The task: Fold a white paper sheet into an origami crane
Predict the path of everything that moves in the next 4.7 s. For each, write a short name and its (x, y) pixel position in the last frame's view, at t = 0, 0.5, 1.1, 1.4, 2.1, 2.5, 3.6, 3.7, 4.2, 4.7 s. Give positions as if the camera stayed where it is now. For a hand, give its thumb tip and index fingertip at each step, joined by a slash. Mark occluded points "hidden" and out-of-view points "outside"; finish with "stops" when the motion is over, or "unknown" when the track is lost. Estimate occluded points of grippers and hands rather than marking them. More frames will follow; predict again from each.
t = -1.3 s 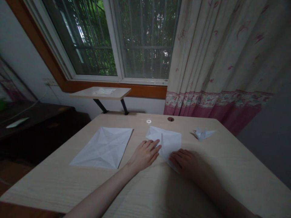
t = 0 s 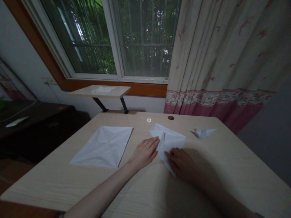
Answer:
left hand: (157, 151)/(161, 141) (156, 150)/(160, 139) (159, 155)/(160, 140) (162, 160)/(159, 147) (168, 174)/(159, 159) (171, 179)/(160, 162) (155, 154)/(158, 153) (155, 154)/(158, 153) (155, 155)/(159, 156) (158, 157)/(165, 152)
right hand: (170, 160)/(166, 156) (170, 161)/(166, 155) (173, 158)/(165, 155) (173, 158)/(165, 155) (173, 158)/(165, 156) (172, 158)/(164, 156) (171, 159)/(164, 155) (171, 159)/(164, 155) (175, 156)/(166, 153) (178, 151)/(172, 147)

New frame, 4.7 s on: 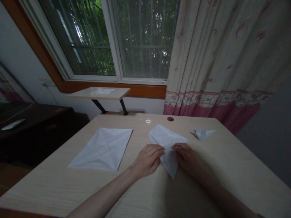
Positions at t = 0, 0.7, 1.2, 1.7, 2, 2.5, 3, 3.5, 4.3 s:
partly folded white paper: (168, 146) (167, 146) (165, 145) (163, 143) (162, 141) (163, 142) (163, 141) (164, 140) (167, 142)
left hand: (158, 159)/(165, 154) (163, 164)/(164, 162) (163, 163)/(167, 159) (163, 161)/(161, 154) (165, 167)/(160, 151) (162, 163)/(158, 153) (161, 159)/(157, 158) (158, 157)/(157, 159) (158, 160)/(159, 160)
right hand: (179, 153)/(172, 149) (179, 153)/(173, 145) (179, 153)/(173, 146) (179, 153)/(173, 147) (178, 156)/(171, 147) (180, 160)/(171, 147) (175, 159)/(171, 151) (183, 153)/(176, 146) (182, 149)/(182, 139)

